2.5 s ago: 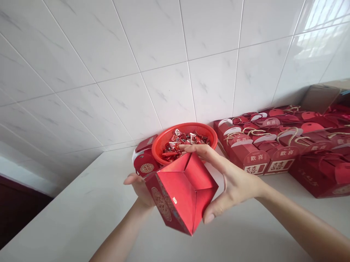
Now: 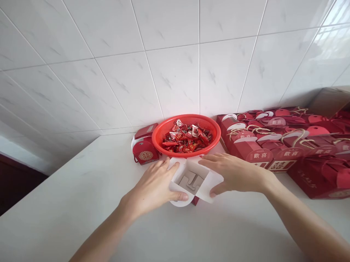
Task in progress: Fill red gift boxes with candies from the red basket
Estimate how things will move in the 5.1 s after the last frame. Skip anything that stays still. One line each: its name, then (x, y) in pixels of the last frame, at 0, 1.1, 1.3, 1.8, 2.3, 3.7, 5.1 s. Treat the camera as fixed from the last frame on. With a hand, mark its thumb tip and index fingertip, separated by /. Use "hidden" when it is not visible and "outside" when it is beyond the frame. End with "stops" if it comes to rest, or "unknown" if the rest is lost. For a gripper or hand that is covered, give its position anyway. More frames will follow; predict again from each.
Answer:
handful of red wrapped candies: hidden (194, 128) (195, 126) (196, 128) (197, 129) (196, 117) (199, 119)
left hand: (189, 195)/(182, 172) (185, 131)/(188, 128) (189, 132)/(191, 125) (190, 136)/(190, 132) (192, 140)/(199, 135) (195, 118)/(196, 111) (193, 122)/(194, 115)
right hand: (208, 196)/(195, 167) (200, 128)/(201, 132) (199, 128)/(197, 131) (198, 127)/(195, 129) (198, 126)/(197, 127) (196, 120)/(200, 121) (200, 121)/(201, 118)

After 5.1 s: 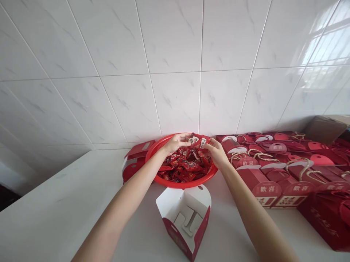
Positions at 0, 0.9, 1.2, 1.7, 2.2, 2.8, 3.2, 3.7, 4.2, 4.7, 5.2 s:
left hand: (193, 145)/(195, 136) (196, 176)/(204, 162) (195, 175)/(206, 166) (186, 158)/(190, 152) (195, 180)/(199, 171) (192, 150)/(194, 143) (190, 149)/(190, 145) (186, 145)/(190, 141) (188, 141)/(188, 143) (192, 172)/(199, 167) (190, 165)/(197, 161)

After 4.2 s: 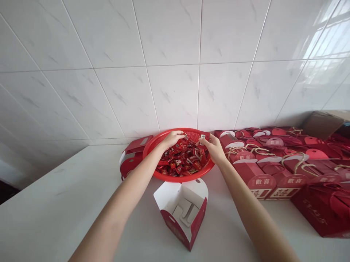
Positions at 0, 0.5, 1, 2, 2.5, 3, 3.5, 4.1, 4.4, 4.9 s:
left hand: (186, 136)/(186, 138) (190, 167)/(197, 162) (187, 160)/(195, 156) (188, 141)/(190, 136) (186, 142)/(189, 134) (189, 170)/(193, 164) (187, 151)/(192, 147) (187, 147)/(192, 144) (188, 146)/(192, 143) (192, 142)/(194, 134)

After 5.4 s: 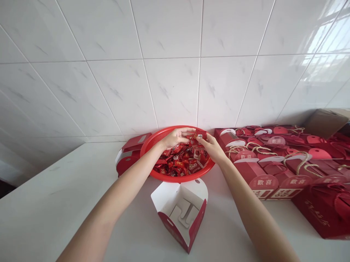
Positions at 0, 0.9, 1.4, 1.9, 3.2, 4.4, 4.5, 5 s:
handful of red wrapped candies: (199, 136) (203, 137) stops
left hand: (192, 143)/(197, 132) (184, 168)/(189, 164) (187, 178)/(195, 162) (188, 161)/(194, 160) (192, 178)/(194, 171) (186, 145)/(190, 141) (186, 143)/(189, 140) (194, 138)/(192, 134)
right hand: (195, 136)/(195, 135) (198, 135)/(197, 136) (197, 136)/(197, 136) (197, 136)/(198, 137) (198, 135)/(199, 135) (203, 132)/(203, 132) (202, 132)/(203, 132) (200, 133)/(200, 133)

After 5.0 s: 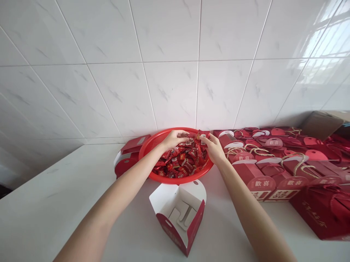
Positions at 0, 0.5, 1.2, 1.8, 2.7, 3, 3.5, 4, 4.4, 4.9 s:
left hand: (193, 140)/(190, 136) (191, 142)/(192, 142) (187, 163)/(194, 153) (183, 147)/(187, 145) (182, 145)/(185, 139) (179, 143)/(184, 141) (176, 144)/(187, 141) (169, 175)/(171, 166) (177, 173)/(187, 157) (176, 152)/(186, 143)

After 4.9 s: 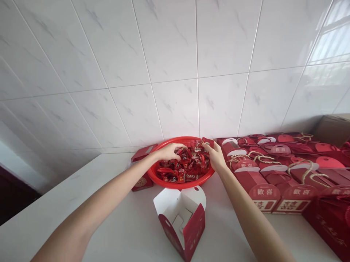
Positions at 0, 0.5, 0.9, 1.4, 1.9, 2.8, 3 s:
handful of red wrapped candies: (206, 145) (203, 144) (196, 149) (193, 149) (187, 150) (175, 228) (175, 228)
left hand: (180, 160)/(189, 150) (181, 151)/(183, 146) (180, 151)/(177, 153) (181, 153)/(184, 150) (180, 157)/(180, 146) (162, 224)/(165, 207) (157, 228)/(166, 203)
right hand: (201, 142)/(202, 142) (200, 142)/(201, 142) (196, 143)/(197, 143) (193, 145)/(194, 146) (185, 146)/(186, 146) (173, 200)/(165, 206) (168, 206)/(163, 209)

